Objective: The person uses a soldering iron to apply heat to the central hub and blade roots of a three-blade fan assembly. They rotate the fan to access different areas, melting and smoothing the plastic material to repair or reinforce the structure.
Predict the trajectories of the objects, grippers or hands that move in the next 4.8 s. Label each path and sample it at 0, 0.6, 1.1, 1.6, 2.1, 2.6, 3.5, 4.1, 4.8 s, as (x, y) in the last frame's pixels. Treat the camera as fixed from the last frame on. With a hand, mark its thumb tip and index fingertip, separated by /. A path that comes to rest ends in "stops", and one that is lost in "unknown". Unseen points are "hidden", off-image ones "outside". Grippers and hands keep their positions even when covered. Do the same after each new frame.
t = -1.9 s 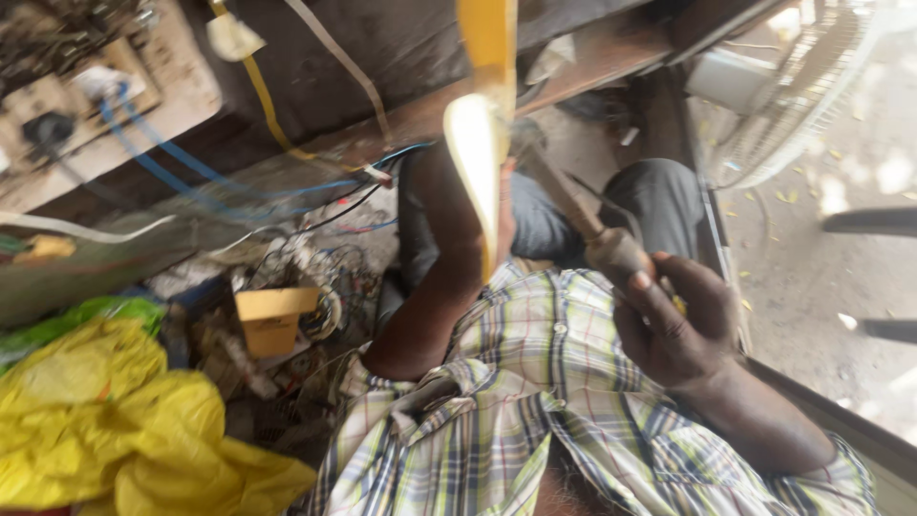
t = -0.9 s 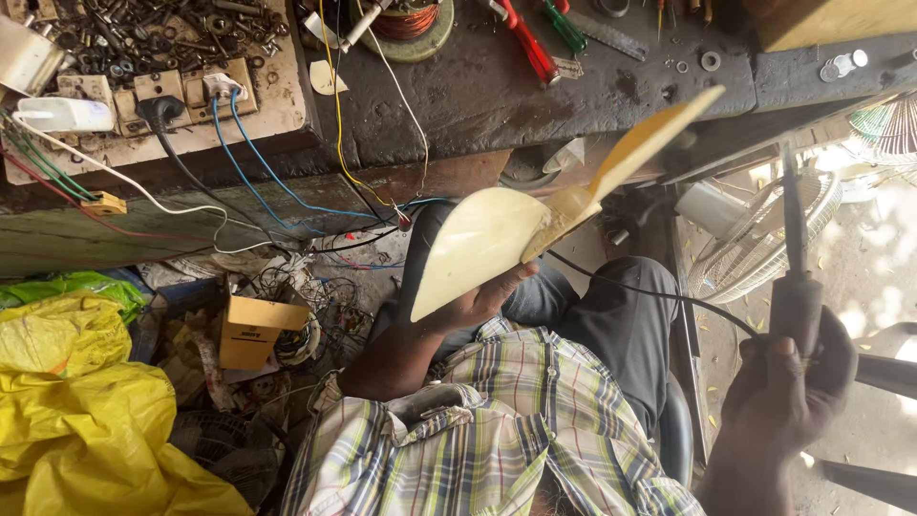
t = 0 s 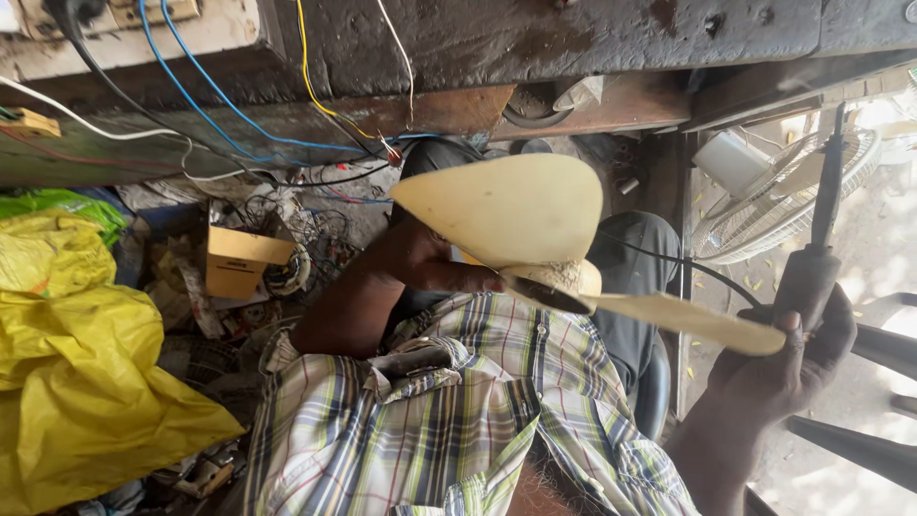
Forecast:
yellow three-blade plastic fan: (552, 280) (535, 302) stops
soldering iron with wooden handle: (818, 255) (749, 337) (689, 328) (689, 323) (688, 319) (689, 317) (680, 315) (678, 312) (710, 317)
right hand: (792, 314)/(830, 285) (791, 388)/(826, 334) (737, 372)/(754, 322) (738, 373)/(757, 318) (733, 367)/(750, 312) (728, 365)/(740, 311) (718, 367)/(730, 322) (724, 353)/(739, 302) (751, 365)/(758, 306)

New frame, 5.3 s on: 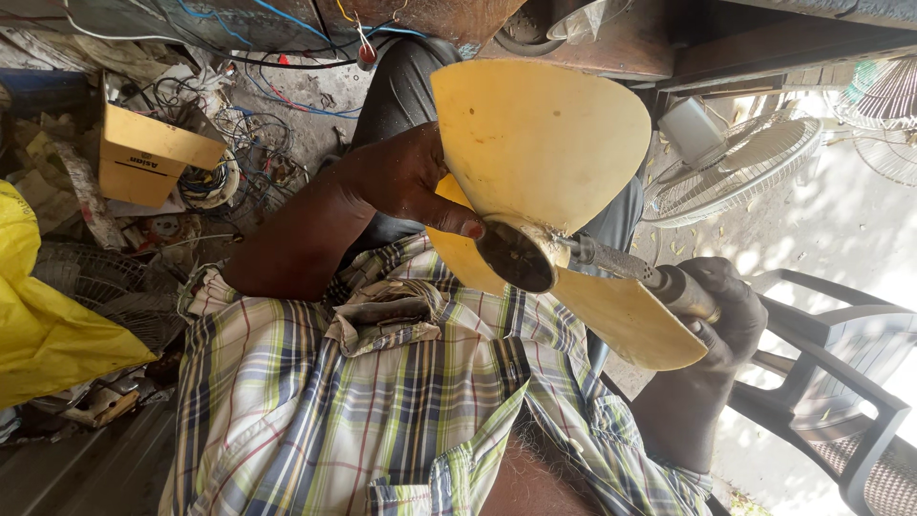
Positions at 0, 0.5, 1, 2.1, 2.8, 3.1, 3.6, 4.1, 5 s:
soldering iron with wooden handle: (658, 280) (661, 284) (664, 278) (660, 277) (660, 273) (681, 283) (680, 282) (658, 257) (665, 279)
left hand: (470, 231)/(511, 184) (468, 229)/(510, 183) (470, 230)/(512, 184) (469, 228)/(509, 180) (471, 228)/(511, 180) (471, 225)/(513, 177) (470, 222)/(516, 162) (470, 224)/(511, 173) (470, 224)/(508, 183)
right hand: (704, 337)/(720, 283) (705, 332)/(721, 277) (691, 340)/(709, 286) (693, 331)/(704, 276) (693, 341)/(710, 287) (698, 333)/(721, 283) (712, 333)/(734, 301) (692, 325)/(712, 295) (697, 325)/(720, 297)

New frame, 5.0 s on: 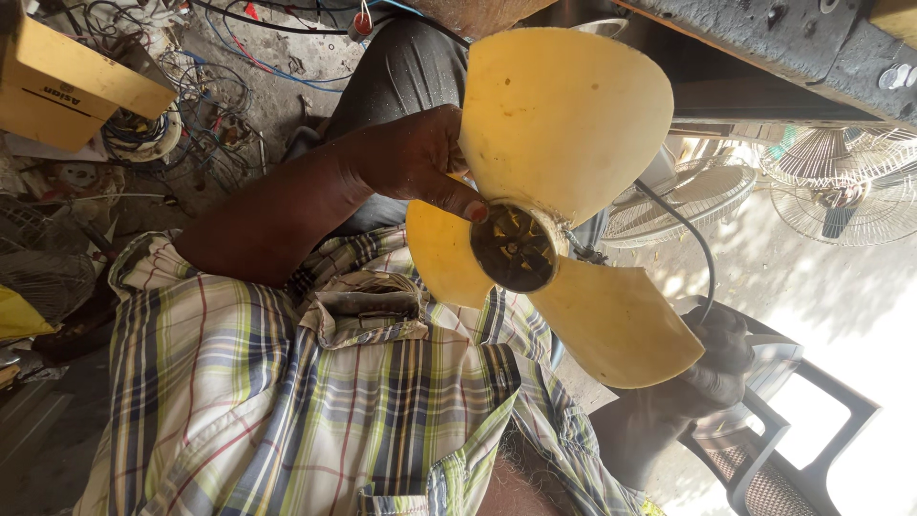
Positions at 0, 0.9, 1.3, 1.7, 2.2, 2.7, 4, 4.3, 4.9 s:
yellow three-blade plastic fan: (519, 244) (521, 250) (520, 255) (519, 257) (518, 262) (516, 255) stops
soldering iron with wooden handle: (645, 298) (653, 301) (665, 314) (663, 320) (624, 298) (617, 287) stops
left hand: (476, 217)/(519, 181) (479, 223)/(522, 189) (477, 229)/(527, 193) (475, 231)/(520, 195) (474, 237)/(516, 213) (476, 237)/(550, 193) (476, 230)/(539, 187) (475, 229)/(543, 179) (474, 232)/(540, 189)
right hand: (669, 345)/(694, 322) (669, 337)/(699, 318) (666, 331)/(698, 317) (650, 323)/(687, 318) (682, 320)/(656, 291) (674, 316)/(648, 289) (681, 312)/(664, 286) (677, 313)/(664, 292) (670, 313)/(655, 291)

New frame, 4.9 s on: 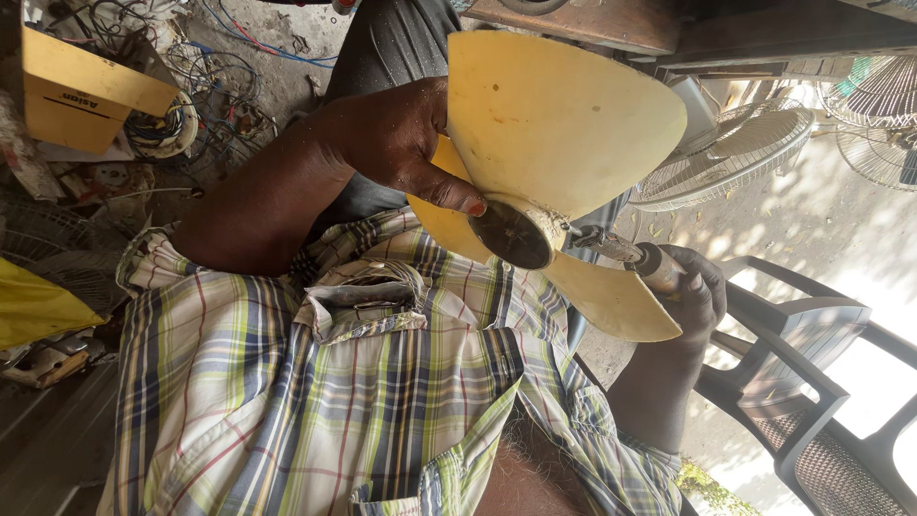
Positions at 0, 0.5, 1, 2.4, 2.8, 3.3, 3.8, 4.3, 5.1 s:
yellow three-blade plastic fan: (519, 231) (518, 231) (526, 228) (521, 229) (520, 228) (522, 230) (521, 232) (523, 232) (556, 88)
soldering iron with wooden handle: (640, 255) (652, 267) (650, 259) (644, 258) (651, 261) (637, 255) (639, 264) (638, 264) (729, 215)
left hand: (476, 215)/(543, 164) (479, 215)/(546, 164) (480, 215)/(547, 159) (479, 211)/(547, 153) (483, 211)/(555, 144) (478, 214)/(547, 152) (482, 214)/(552, 149) (484, 213)/(558, 138) (472, 134)/(524, 64)
right hand: (699, 280)/(682, 257) (710, 287)/(681, 261) (712, 289)/(695, 264) (707, 283)/(688, 258) (708, 283)/(681, 258) (699, 278)/(679, 254) (690, 287)/(677, 263) (692, 285)/(680, 261) (754, 277)/(715, 251)

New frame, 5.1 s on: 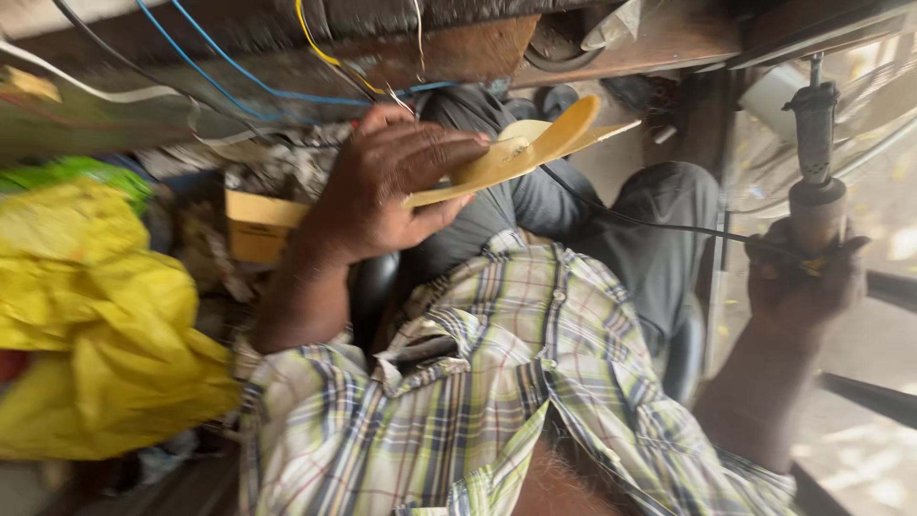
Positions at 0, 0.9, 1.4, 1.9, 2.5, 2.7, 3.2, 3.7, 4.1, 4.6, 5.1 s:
yellow three-blade plastic fan: (523, 149) (447, 27) (459, 41) (473, 41) (470, 44) (468, 43) (473, 44) (476, 48) (469, 43) (467, 36) (528, 127)
soldering iron with wooden handle: (817, 186) (596, 217) (565, 217) (552, 218) (542, 223) (537, 225) (562, 227) (545, 224) (535, 228) (560, 244) (774, 231)
left hand: (471, 201)/(485, 144) (465, 109)/(437, 77) (474, 118)/(429, 87) (479, 122)/(442, 84) (472, 128)/(437, 93) (468, 129)/(432, 89) (485, 116)/(444, 79) (478, 128)/(439, 91) (466, 130)/(437, 88) (480, 117)/(430, 80) (492, 207)/(522, 187)
right hand: (872, 249)/(813, 230) (635, 286)/(623, 233) (612, 284)/(593, 231) (600, 284)/(576, 231) (581, 289)/(562, 238) (578, 290)/(562, 240) (611, 293)/(578, 242) (587, 290)/(562, 241) (573, 292)/(555, 243) (607, 303)/(584, 253) (769, 297)/(746, 263)

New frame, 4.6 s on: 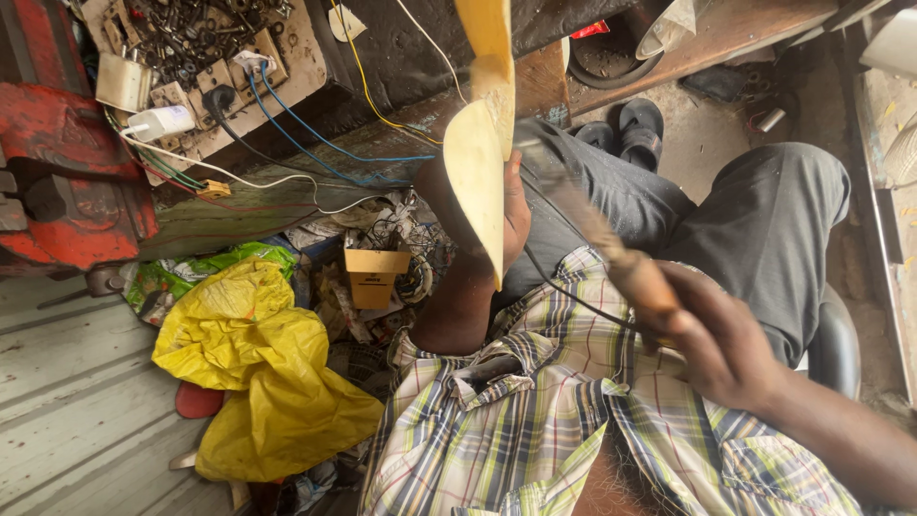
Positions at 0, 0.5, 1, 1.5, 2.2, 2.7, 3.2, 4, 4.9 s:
yellow three-blade plastic fan: (491, 99) (549, 163) (599, 180) (623, 149) (619, 37) (620, 43) (609, 60) (586, 113) (577, 232)
soldering iron with wooden handle: (619, 259) (891, 212) (854, 234) (870, 207) (876, 125) (856, 69) (843, 69) outside (871, 111)
left hand: (517, 159)/(465, 142) (533, 236)/(551, 215) (576, 248)/(601, 230) (599, 220)/(621, 198) (639, 83)/(649, 32) (630, 110)/(650, 61) (578, 93)/(537, 27) (556, 183)/(531, 114) (562, 262)/(555, 207)
right hand: (674, 314)/(650, 265) (898, 290)/(864, 254) (795, 303)/(820, 247) (788, 293)/(851, 225) (796, 187)/(844, 144) (747, 135)/(803, 108) (731, 134)/(805, 106) (771, 163)/(893, 112) (754, 187)/(826, 147)

